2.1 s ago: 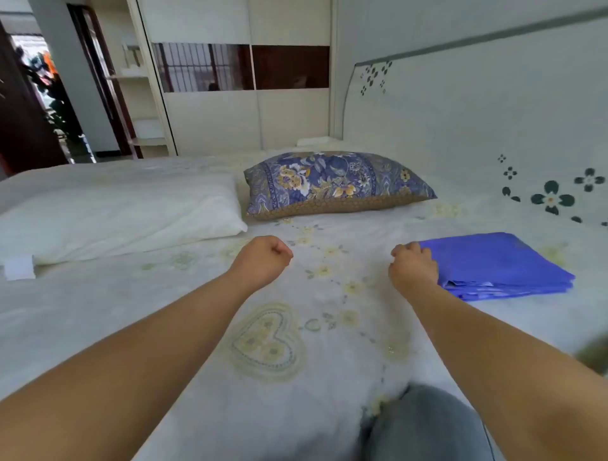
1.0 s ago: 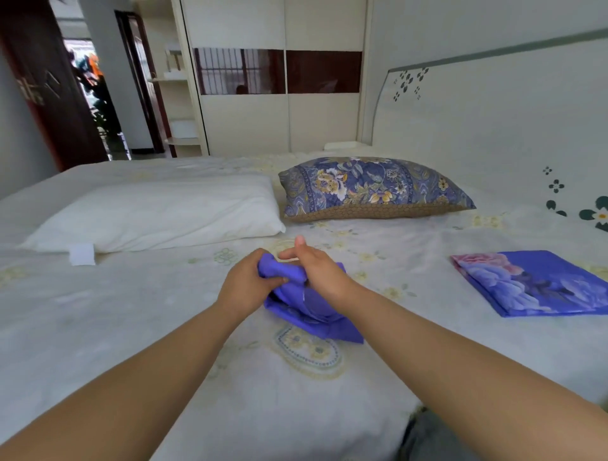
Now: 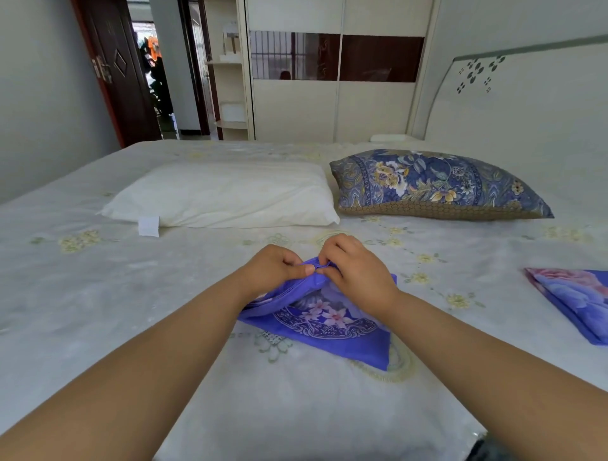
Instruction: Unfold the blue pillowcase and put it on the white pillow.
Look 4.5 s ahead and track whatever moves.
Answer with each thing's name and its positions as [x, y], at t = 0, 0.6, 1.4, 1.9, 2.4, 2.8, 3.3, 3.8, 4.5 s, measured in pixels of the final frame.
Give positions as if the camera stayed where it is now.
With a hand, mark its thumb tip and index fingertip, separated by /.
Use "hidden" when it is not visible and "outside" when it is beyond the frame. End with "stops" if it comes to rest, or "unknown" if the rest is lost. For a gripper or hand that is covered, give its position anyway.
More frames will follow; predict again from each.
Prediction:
blue floral pillowcase: [321, 314] [289, 332] [303, 347] [291, 291] [299, 246] [290, 241] [281, 320] [275, 352] [283, 345]
left hand: [313, 267]/[297, 278] [177, 277]/[163, 252] [231, 296]/[225, 297] [158, 245]/[155, 247] [142, 219]/[160, 199] [44, 91]/outside [197, 209]/[153, 178] [250, 259]/[240, 263] [240, 260]/[237, 264]
right hand: [321, 268]/[326, 264] [340, 358]/[352, 365] [350, 285]/[345, 286] [374, 223]/[374, 230] [413, 166]/[408, 175] [470, 111]/[448, 106] [391, 193]/[390, 194] [340, 283]/[340, 288] [344, 312]/[361, 296]

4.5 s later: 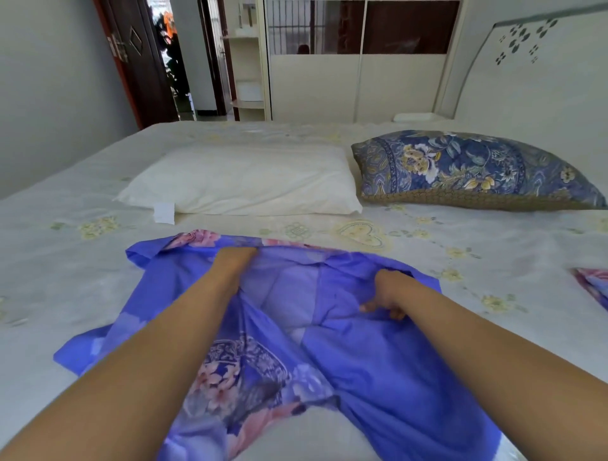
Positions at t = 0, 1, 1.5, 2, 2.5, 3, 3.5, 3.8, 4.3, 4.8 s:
blue floral pillowcase: [299, 337] [274, 313] [291, 338] stops
white pillow: [247, 181] [247, 181] [247, 181] [251, 181] [275, 199] [271, 199] [358, 146] [463, 178] [503, 288] [472, 309]
left hand: [256, 251]/[253, 255] [220, 222]/[213, 203] [253, 225]/[248, 207] [263, 229]/[244, 186] [244, 219]/[249, 212] [244, 227]/[253, 213] [275, 216]/[268, 148] [324, 222]/[346, 178] [362, 291]/[377, 286] [404, 378]/[447, 370]
right hand: [365, 308]/[384, 291] [316, 246]/[318, 249] [318, 193]/[348, 182] [324, 200]/[324, 191] [380, 219]/[397, 201] [303, 212]/[305, 201] [364, 165]/[358, 145] [492, 181]/[475, 160] [463, 309]/[457, 248] [391, 260]/[401, 245]

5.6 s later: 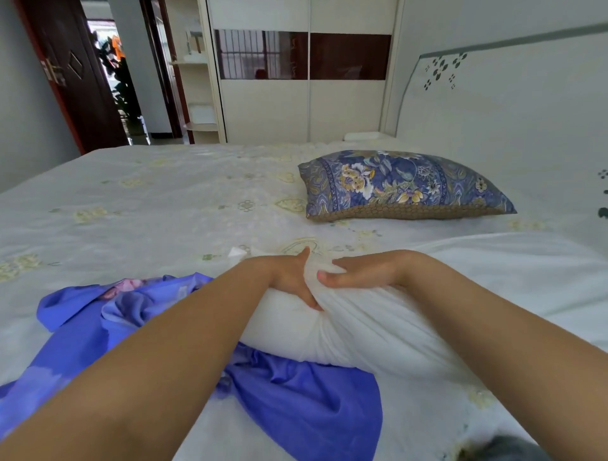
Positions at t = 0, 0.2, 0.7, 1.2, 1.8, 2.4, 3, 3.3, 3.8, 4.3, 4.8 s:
blue floral pillowcase: [233, 366] [233, 366] [233, 366] [233, 366] [233, 366] [195, 355] [193, 335] [169, 367] [143, 417] [137, 416] [114, 418]
white pillow: [413, 314] [404, 311] [391, 308] [408, 317] [424, 341] [401, 347] [405, 346] [418, 387] [421, 393] [418, 406] [417, 388]
left hand: [321, 308]/[307, 248] [317, 305]/[315, 272] [320, 296]/[307, 268] [324, 322]/[310, 276] [306, 278]/[285, 251] [160, 315]/[106, 301] [191, 258]/[194, 257] [137, 269]/[141, 268] [134, 282]/[125, 288] [94, 266]/[93, 278] [179, 228]/[188, 225]
right hand: [315, 275]/[318, 279] [322, 316]/[313, 269] [327, 301]/[325, 247] [328, 313]/[332, 293] [311, 300]/[313, 271] [278, 285]/[288, 242] [278, 283]/[269, 229] [262, 339]/[236, 292] [252, 359]/[205, 342] [227, 394]/[185, 346] [216, 356]/[162, 339]

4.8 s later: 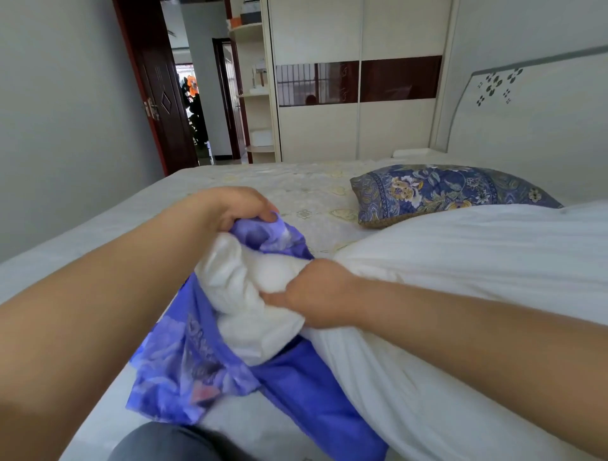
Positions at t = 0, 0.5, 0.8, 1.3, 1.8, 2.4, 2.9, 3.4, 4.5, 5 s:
blue floral pillowcase: [219, 356] [236, 353] [243, 346] [267, 363] [271, 367] [265, 351] [269, 334] [272, 325] [266, 278] [257, 271]
white pillow: [456, 347] [450, 353] [443, 363] [454, 364] [448, 365] [435, 364] [434, 361] [429, 360] [386, 344] [383, 342]
left hand: [270, 220]/[275, 219] [260, 228]/[265, 222] [271, 222]/[273, 219] [307, 245]/[302, 224] [300, 241]/[298, 236] [278, 247]/[282, 241] [300, 248]/[302, 247] [269, 257]/[265, 253] [224, 265]/[217, 256] [235, 250]/[226, 246]
right hand: [296, 313]/[260, 295] [295, 313]/[289, 298] [305, 311]/[296, 296] [297, 316]/[282, 285] [293, 317]/[275, 279] [297, 300]/[291, 259] [301, 293]/[301, 252] [313, 295]/[324, 254] [314, 243]/[321, 205] [310, 236]/[312, 228]

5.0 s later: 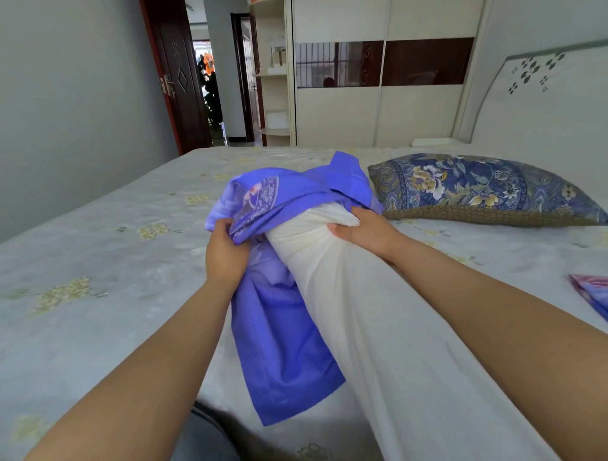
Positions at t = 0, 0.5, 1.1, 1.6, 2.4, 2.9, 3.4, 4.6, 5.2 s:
blue floral pillowcase: [271, 257] [295, 254] [295, 218] [279, 210] [259, 230] [263, 219] [261, 233] [272, 242] [261, 252]
white pillow: [399, 337] [405, 342] [385, 352] [379, 355] [376, 351] [362, 362] [361, 371] [356, 356] [350, 360]
left hand: [250, 234]/[241, 229] [294, 278]/[303, 272] [317, 246]/[303, 252] [310, 231]/[303, 232] [311, 237]/[301, 233] [349, 208]/[355, 208] [311, 238]/[312, 227] [285, 193]/[288, 200] [268, 188]/[269, 194]
right hand: [328, 224]/[331, 215] [340, 221]/[357, 208] [317, 240]/[345, 201] [311, 258]/[348, 209] [351, 264]/[354, 254] [310, 269]/[310, 254] [326, 259]/[361, 216] [343, 265]/[329, 250] [299, 242]/[331, 256]

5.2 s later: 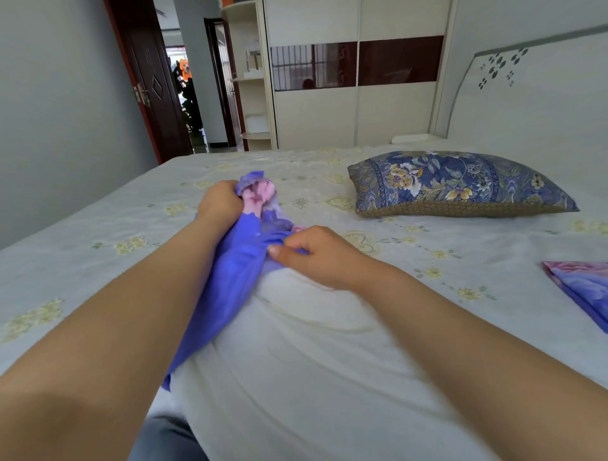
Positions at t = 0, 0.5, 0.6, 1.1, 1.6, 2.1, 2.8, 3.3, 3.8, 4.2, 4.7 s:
blue floral pillowcase: [237, 261] [269, 287] [271, 283] [265, 258] [249, 254] [244, 270] [249, 272] [263, 274] [300, 272] [302, 285] [306, 279]
white pillow: [328, 366] [373, 388] [375, 390] [405, 334] [406, 280] [406, 274] [439, 264] stops
left hand: [243, 195]/[245, 201] [230, 203]/[225, 201] [251, 212]/[242, 202] [278, 220]/[256, 209] [292, 273]/[263, 265] [288, 265]/[288, 269] [283, 288]/[295, 273] [221, 278]/[212, 288] [181, 246]/[184, 257] [196, 260]/[200, 270] [194, 258]/[196, 272]
right hand: [273, 249]/[306, 262] [361, 332]/[388, 317] [369, 321]/[387, 307] [359, 229]/[355, 222] [305, 265]/[313, 256] [317, 313]/[318, 287] [291, 284]/[310, 284] [308, 298]/[315, 322] [432, 266]/[425, 273] [422, 252]/[432, 247] [387, 208]/[389, 222]

